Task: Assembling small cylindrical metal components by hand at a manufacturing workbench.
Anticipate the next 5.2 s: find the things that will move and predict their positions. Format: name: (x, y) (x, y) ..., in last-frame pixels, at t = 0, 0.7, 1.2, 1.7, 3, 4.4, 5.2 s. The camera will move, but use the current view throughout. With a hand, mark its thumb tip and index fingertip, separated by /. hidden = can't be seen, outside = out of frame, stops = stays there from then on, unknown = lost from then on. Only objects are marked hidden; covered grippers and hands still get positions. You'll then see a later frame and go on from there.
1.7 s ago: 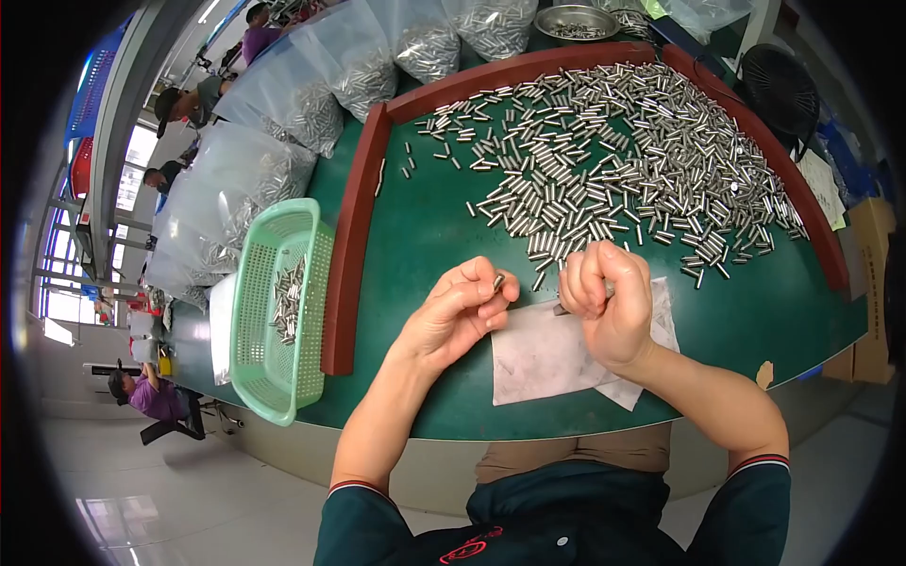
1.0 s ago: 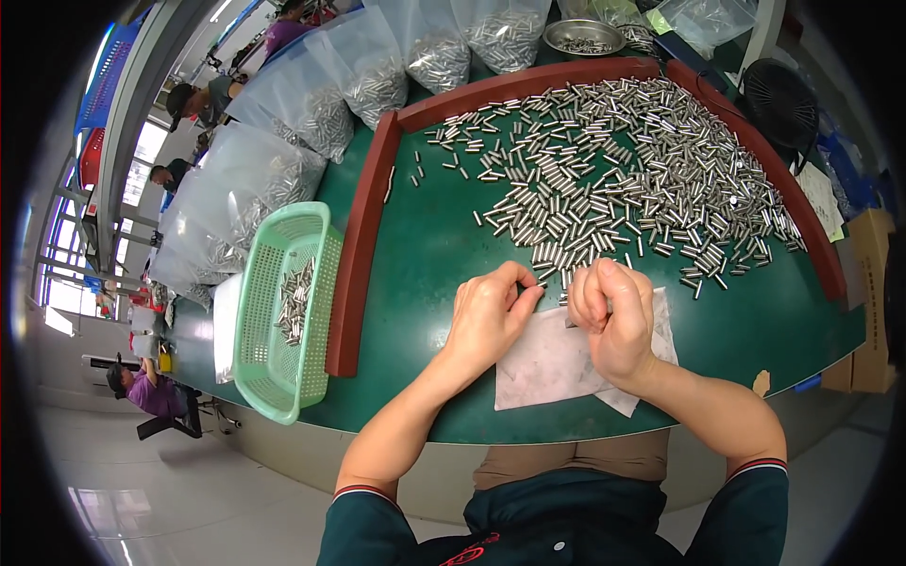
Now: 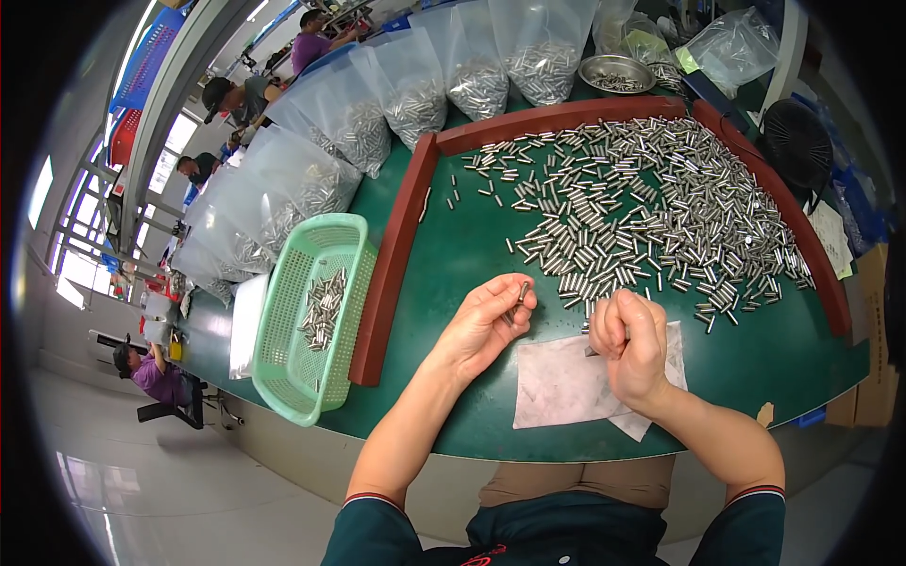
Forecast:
small steel cylinder: hidden (575, 304) (537, 287) (534, 289) hidden hidden hidden
small steel cylinder: hidden hidden hidden hidden (542, 302) (564, 353) (524, 294)
left hand: (516, 284)/(525, 284) (566, 309)/(561, 301) (529, 287)/(538, 286) (527, 284)/(541, 287) (540, 305)/(545, 299) (558, 361)/(544, 354) (511, 290)/(517, 297)

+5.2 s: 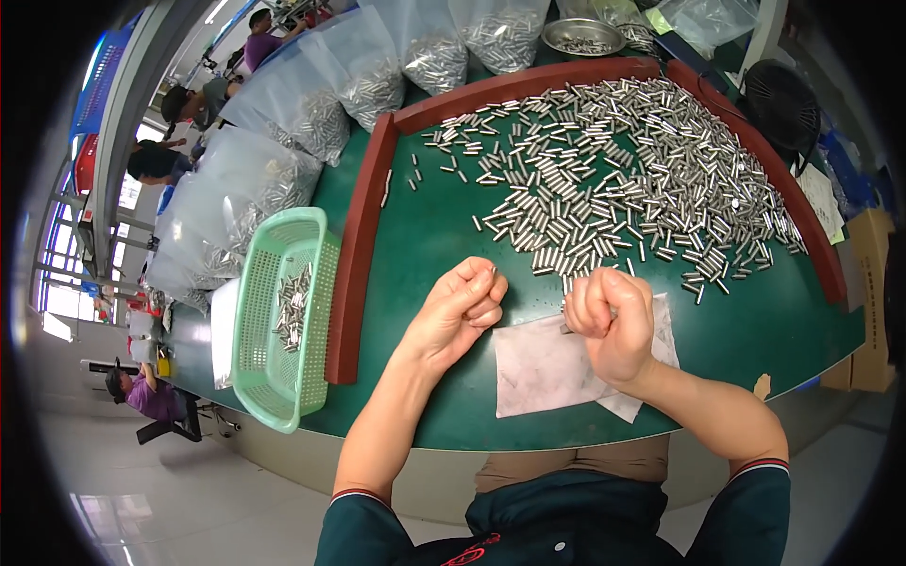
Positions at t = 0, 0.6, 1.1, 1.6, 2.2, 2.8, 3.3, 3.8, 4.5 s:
small steel cylinder: (477, 224) (477, 224) (490, 268) (498, 269) (478, 271) hidden hidden hidden hidden
left hand: (481, 270)/(489, 277) (463, 233)/(465, 215) (477, 265)/(482, 267) (488, 267)/(500, 262) (471, 253)/(491, 257) (423, 234)/(420, 226) (508, 261)/(519, 241) (489, 284)/(493, 272) (493, 264)/(506, 260)
right hand: (601, 275)/(606, 324) (598, 265)/(605, 317) (602, 262)/(605, 315) stops

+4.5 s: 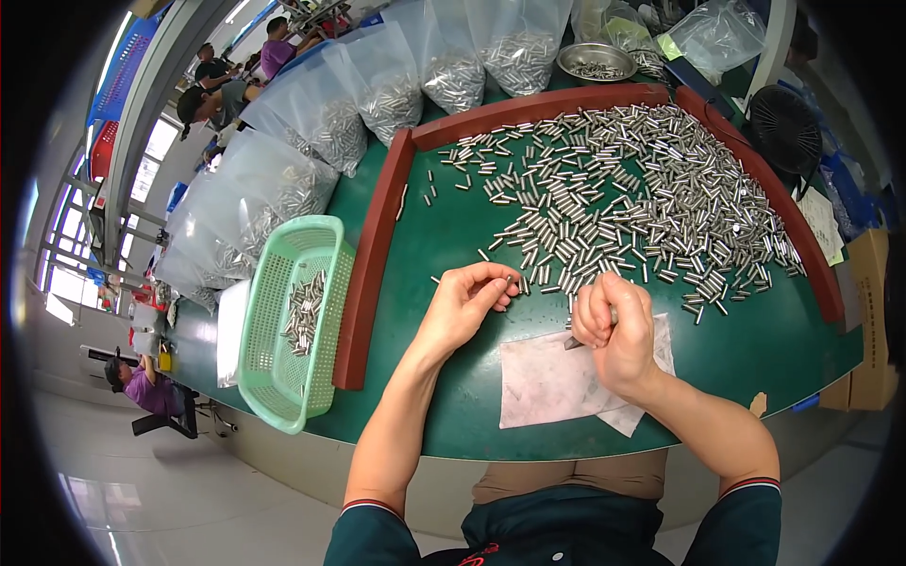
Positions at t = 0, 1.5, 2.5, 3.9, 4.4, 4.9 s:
small steel cylinder: (435, 280) (435, 280) (435, 280) hidden (506, 278) (507, 281)
left hand: (501, 282)/(514, 279) (495, 285)/(491, 275) (501, 270)/(508, 279) (476, 268)/(472, 268) (499, 275)/(505, 278) (498, 274)/(506, 280)

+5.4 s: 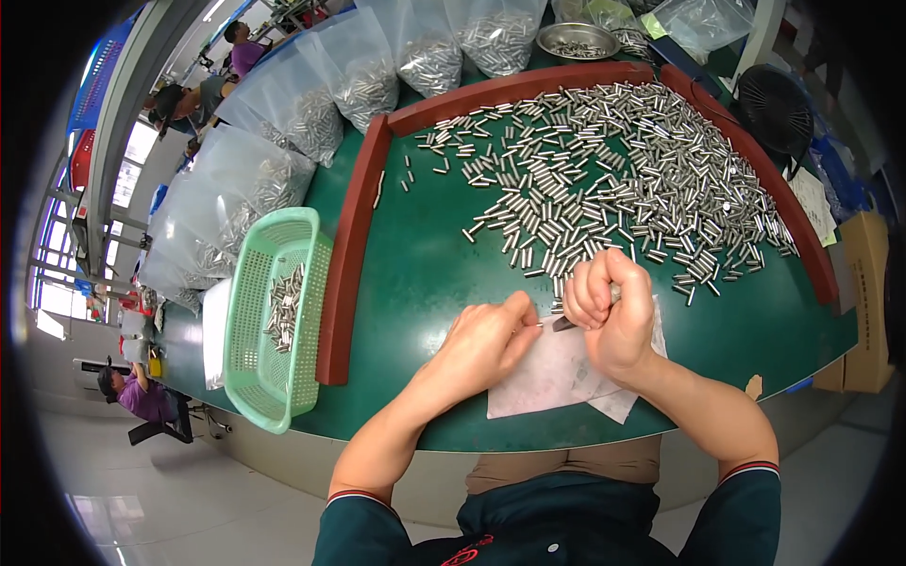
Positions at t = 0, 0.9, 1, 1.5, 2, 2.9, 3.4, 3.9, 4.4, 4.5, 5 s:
small steel cylinder: (546, 320) (540, 329) (541, 328) (540, 326) (459, 249) hidden hidden hidden hidden hidden hidden
small steel cylinder: hidden hidden hidden hidden hidden (545, 321) (519, 289) (548, 336) stops
left hand: (534, 331)/(522, 323) (535, 335)/(518, 331) (536, 335)/(519, 330) (535, 330)/(518, 327) (443, 236)/(459, 243) (532, 317)/(526, 317) (511, 288)/(517, 298) (538, 345)/(527, 338) (536, 345)/(524, 339) (540, 344)/(526, 339) (541, 339)/(526, 336)
right hand: (607, 252)/(605, 306) (596, 264)/(595, 317) (593, 267)/(592, 319) (576, 280)/(578, 329) (587, 265)/(591, 314) (589, 258)/(592, 309) (600, 262)/(599, 314) (605, 269)/(604, 321) unknown

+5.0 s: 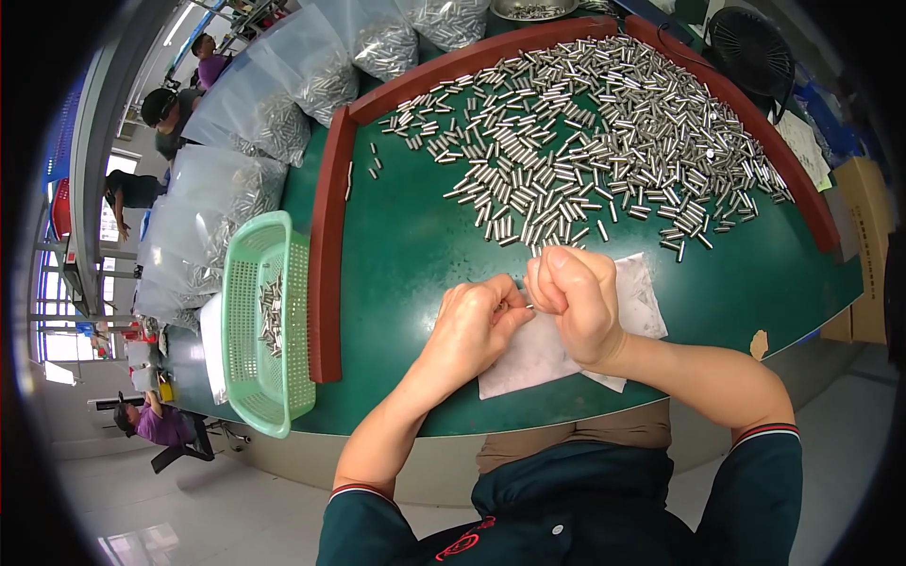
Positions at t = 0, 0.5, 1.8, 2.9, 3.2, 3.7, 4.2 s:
small steel cylinder: (529, 307) (485, 255) hidden hidden hidden hidden hidden
small steel cylinder: hidden hidden (463, 217) (461, 236) (461, 234) (461, 236) (453, 236)
left hand: (524, 315)/(508, 313) (471, 261)/(480, 257) (456, 224)/(448, 223) (452, 241)/(464, 226) (453, 237)/(465, 230) (451, 233)/(471, 232) (439, 229)/(458, 237)

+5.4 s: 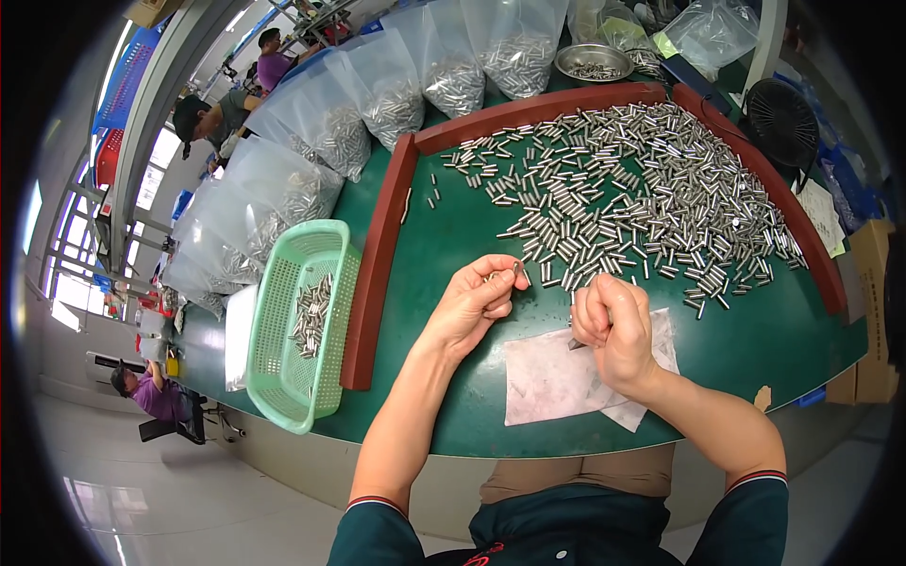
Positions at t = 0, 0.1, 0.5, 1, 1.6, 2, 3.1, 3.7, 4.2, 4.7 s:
small steel cylinder: (518, 269) (517, 269) (515, 268) (559, 348) (561, 352) (560, 353) (520, 287) hidden hidden hidden
small steel cylinder: hidden hidden hidden (528, 280) (528, 280) (528, 280) hidden (525, 280) (505, 269) (510, 269)
left hand: (505, 271)/(513, 269) (508, 271)/(518, 269) (506, 265)/(520, 268) (552, 356)/(540, 349) (552, 363)/(537, 352) (552, 359)/(536, 355) (511, 282)/(514, 300) (517, 286)/(513, 276) (494, 268)/(495, 279) (501, 272)/(502, 271)

